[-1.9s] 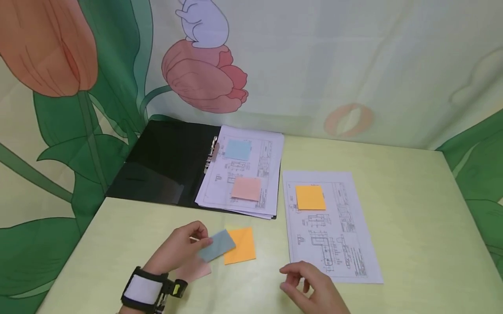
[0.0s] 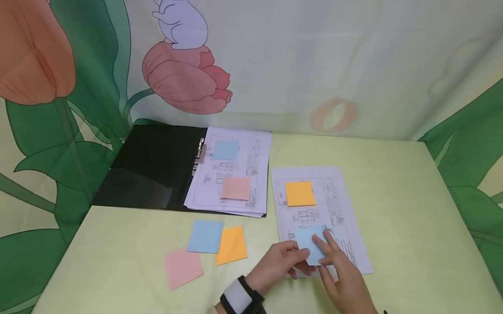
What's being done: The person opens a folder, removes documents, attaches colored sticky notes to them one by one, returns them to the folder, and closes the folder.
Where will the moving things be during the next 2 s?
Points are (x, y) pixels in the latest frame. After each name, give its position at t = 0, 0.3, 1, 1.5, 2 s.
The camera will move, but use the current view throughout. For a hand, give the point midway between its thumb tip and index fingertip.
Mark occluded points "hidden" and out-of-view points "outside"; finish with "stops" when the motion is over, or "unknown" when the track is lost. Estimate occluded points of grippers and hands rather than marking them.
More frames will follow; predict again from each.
single blue sticky note: (313, 244) (336, 251) (330, 249) (330, 249) (332, 245)
right hand: (307, 244) (328, 228) (323, 230) (323, 230) unknown

